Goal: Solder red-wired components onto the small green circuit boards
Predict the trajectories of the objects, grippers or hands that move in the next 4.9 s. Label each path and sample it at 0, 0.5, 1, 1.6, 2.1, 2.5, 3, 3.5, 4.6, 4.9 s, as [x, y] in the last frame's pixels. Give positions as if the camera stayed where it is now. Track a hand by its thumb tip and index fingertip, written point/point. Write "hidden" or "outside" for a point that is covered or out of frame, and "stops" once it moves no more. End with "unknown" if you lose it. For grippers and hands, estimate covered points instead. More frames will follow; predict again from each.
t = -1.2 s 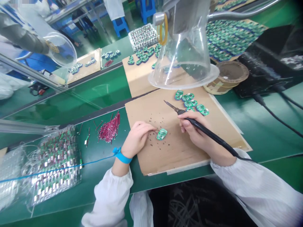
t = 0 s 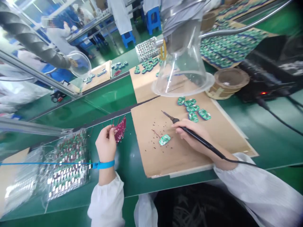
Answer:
black soldering iron: [190, 132] [192, 133] [191, 138] [193, 138] [191, 140] [203, 130] [204, 128] [203, 128] [209, 126] [207, 128]
small silver and green wired component: [113, 127] [166, 132] [173, 135] [174, 136] [174, 137] [159, 139] [160, 140] [159, 138] [158, 138] [161, 141]
left hand: [109, 129]/[110, 126] [164, 135]/[163, 135] [171, 139]/[171, 139] [171, 137]/[169, 140] [171, 139]/[170, 141] [162, 136]/[162, 139] [165, 138]/[165, 141] [164, 137]/[164, 141] [164, 135]/[164, 139] [164, 139]/[165, 142]
right hand: [178, 130]/[174, 128] [177, 130]/[173, 127] [174, 138]/[174, 137] [176, 138]/[175, 139] [175, 137]/[174, 137] [188, 130]/[188, 122] [190, 129]/[192, 130] [190, 129]/[191, 130] [194, 126]/[195, 127] [192, 128]/[194, 130]

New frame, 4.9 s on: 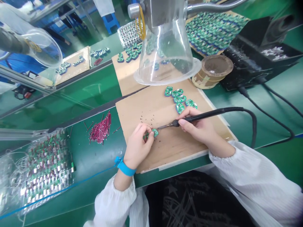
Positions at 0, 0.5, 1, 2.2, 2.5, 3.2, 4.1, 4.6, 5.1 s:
small silver and green wired component: [146, 136] [146, 137] [146, 137] [146, 136] [144, 136] [146, 137] [148, 137] [147, 137] [139, 135]
left hand: [151, 133]/[152, 136] [151, 134]/[152, 137] [152, 134]/[153, 137] [153, 135]/[155, 136] [152, 132]/[153, 134] [153, 134]/[154, 138] [154, 135]/[154, 139] [153, 135]/[154, 139] [145, 131]/[146, 130]
right hand: [178, 120]/[180, 121] [179, 122]/[181, 124] [178, 123]/[181, 124] [181, 122]/[183, 123] [184, 120]/[186, 122] [178, 125]/[181, 126] [182, 121]/[183, 123] [183, 120]/[183, 121] [182, 118]/[180, 117]

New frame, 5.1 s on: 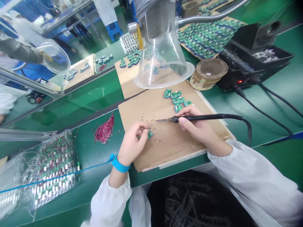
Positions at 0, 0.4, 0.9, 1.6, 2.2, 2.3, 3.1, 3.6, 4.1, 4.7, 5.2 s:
black soldering iron: [194, 118] [191, 120] [153, 135] [184, 125] [183, 130] [183, 130] [190, 126] [202, 112] [181, 126] [156, 137] [158, 133]
small green circuit board: [149, 134] [142, 135] [144, 142] [140, 140] [140, 140] [141, 140] [143, 140] [142, 146] [41, 122] stops
small green circuit board: [178, 108] [178, 108] [178, 108] [178, 108] [178, 108] [178, 108] [178, 108] [180, 109] [171, 120] [152, 137] [153, 134]
small silver and green wired component: [140, 134] [136, 135] [137, 143] [133, 142] [134, 141] [134, 141] [138, 141] [137, 147] [39, 126] stops
left hand: [146, 131]/[147, 130] [139, 132]/[138, 135] [145, 137]/[146, 139] [146, 138]/[146, 140] [146, 138]/[146, 140] [146, 138]/[146, 140] [146, 138]/[146, 140] [134, 150]/[138, 146] [93, 121]/[91, 120] [120, 130]/[120, 131] [103, 134]/[103, 128]
right hand: [180, 118]/[178, 117] [176, 120]/[171, 117] [150, 144]/[142, 130] [172, 125]/[173, 116] [168, 133]/[170, 133] [168, 133]/[170, 133] [176, 125]/[176, 124] [189, 112]/[185, 103] [175, 127]/[171, 124] [150, 142]/[147, 135] [153, 140]/[146, 131]

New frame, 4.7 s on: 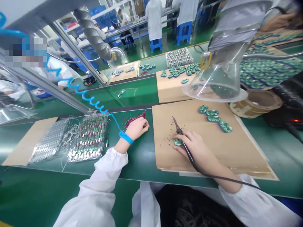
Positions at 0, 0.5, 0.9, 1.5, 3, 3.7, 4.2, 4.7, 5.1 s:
black soldering iron: [184, 143] [187, 141] [185, 142] [211, 144] [215, 149] [215, 149] [215, 149] [217, 147] [217, 147]
short red wire: hidden [136, 121] [143, 130] [172, 139] stops
left hand: [148, 127]/[148, 127] [135, 124]/[136, 120] [145, 135]/[145, 137] [171, 141]/[172, 143] [170, 142]/[168, 146] stops
right hand: [176, 145]/[175, 139] [180, 145]/[176, 135] [180, 145]/[174, 135] [197, 141]/[199, 131] [197, 146]/[198, 145] [196, 147]/[199, 145] [197, 147]/[199, 145] [197, 144]/[199, 144] [196, 144]/[198, 143]

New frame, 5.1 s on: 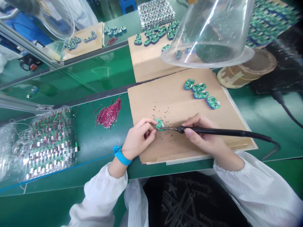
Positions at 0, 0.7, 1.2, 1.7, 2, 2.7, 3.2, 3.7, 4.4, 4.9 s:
black soldering iron: [206, 131] [207, 130] [208, 129] [210, 127] [214, 125] [211, 129] [209, 130] stops
right hand: [183, 130]/[185, 128] [186, 127]/[187, 126] [187, 126]/[189, 123] [190, 124]/[191, 120] [193, 120]/[194, 115] [191, 126]/[192, 120] [187, 128]/[188, 129] stops

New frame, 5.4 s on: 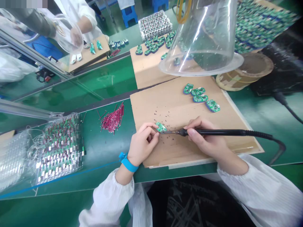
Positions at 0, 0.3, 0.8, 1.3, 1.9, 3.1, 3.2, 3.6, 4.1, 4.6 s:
black soldering iron: [207, 132] [206, 132] [205, 133] [205, 132] [205, 131] [215, 127] [210, 129] [208, 132] [210, 129] [188, 134]
short red wire: [158, 132] [158, 132] [158, 132] [158, 132] [158, 132] [157, 131] [157, 132] [158, 132] [152, 131] [152, 132]
left hand: [156, 135]/[155, 140] [156, 134]/[154, 140] [156, 135]/[155, 140] [156, 136]/[155, 140] [156, 135]/[155, 139] [155, 135]/[153, 138] [155, 135]/[154, 138] [156, 135]/[155, 139] [149, 133]/[149, 134] [163, 153]/[163, 155]
right hand: [187, 130]/[188, 132] [184, 131]/[185, 132] [184, 131]/[185, 132] [185, 130]/[186, 132] [184, 129]/[186, 131] [201, 123]/[200, 120] [195, 125]/[195, 123] [188, 130]/[189, 131] [195, 127]/[193, 122] [175, 131]/[170, 128]

